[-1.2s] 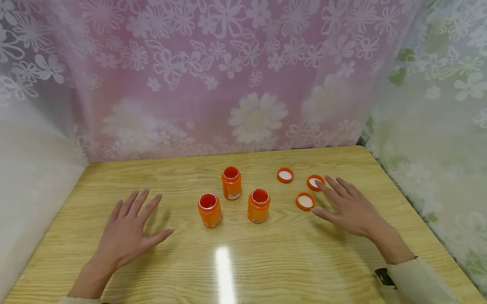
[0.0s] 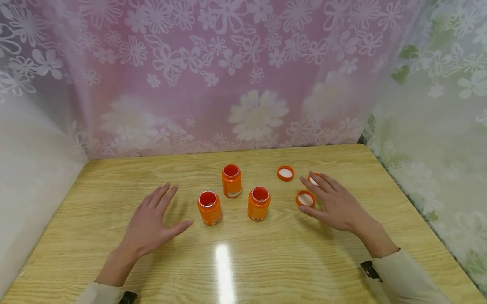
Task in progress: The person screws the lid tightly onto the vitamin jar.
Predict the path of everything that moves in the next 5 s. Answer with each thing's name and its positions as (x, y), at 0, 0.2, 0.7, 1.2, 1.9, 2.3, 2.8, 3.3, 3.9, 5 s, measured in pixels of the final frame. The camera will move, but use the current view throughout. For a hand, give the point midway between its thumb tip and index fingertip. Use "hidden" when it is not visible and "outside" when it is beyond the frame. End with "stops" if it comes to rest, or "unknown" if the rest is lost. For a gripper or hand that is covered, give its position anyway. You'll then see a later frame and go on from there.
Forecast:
left hand: (190, 204) (193, 202) (200, 198) (207, 200) (217, 203) (219, 205) stops

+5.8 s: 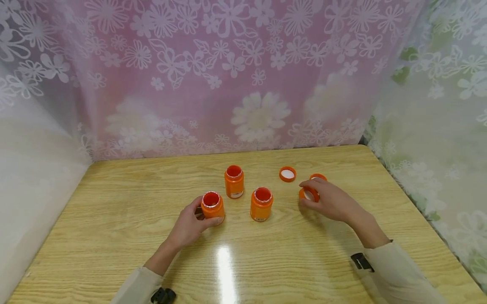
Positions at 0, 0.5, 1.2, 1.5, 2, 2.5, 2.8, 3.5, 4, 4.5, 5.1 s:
orange jar lid with white liner: (308, 195) (303, 187) (288, 179) (277, 178) (259, 175) (238, 180) (226, 182) (212, 187) (209, 192) stops
right hand: (306, 194) (300, 188) (285, 180) (276, 181) (257, 176) (235, 181) (223, 183) (213, 189) (215, 195) (215, 199) (213, 201)

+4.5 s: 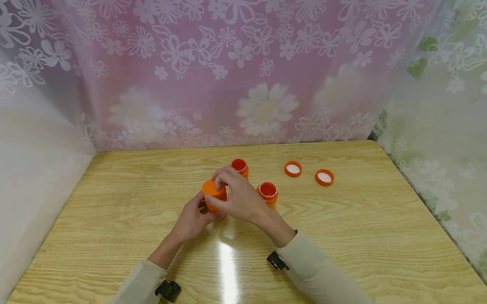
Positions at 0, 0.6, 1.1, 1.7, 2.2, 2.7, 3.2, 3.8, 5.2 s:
right hand: (219, 194) (218, 196) (216, 196) (214, 196) (213, 198) (212, 197) (213, 188) (217, 197) (209, 196)

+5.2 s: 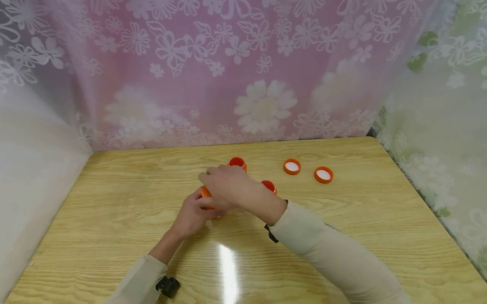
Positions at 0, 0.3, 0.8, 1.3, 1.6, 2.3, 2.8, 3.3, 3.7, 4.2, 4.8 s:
right hand: (207, 195) (212, 199) (212, 195) (214, 198) (217, 199) (210, 193) (215, 199) (217, 197) (215, 199) stops

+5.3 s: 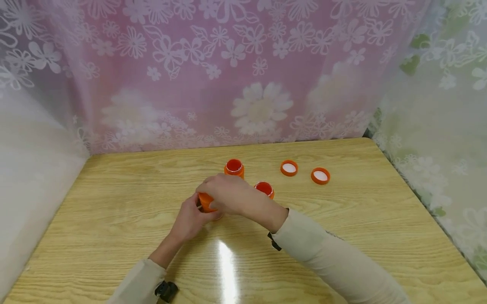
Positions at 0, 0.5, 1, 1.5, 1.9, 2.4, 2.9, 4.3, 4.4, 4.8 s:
left hand: (224, 201) (223, 202) (192, 199) (176, 186) (178, 187) (192, 175) (229, 171) (269, 187) (269, 188) (272, 193)
right hand: (211, 201) (209, 200) (226, 182) (287, 162) (315, 170) unknown

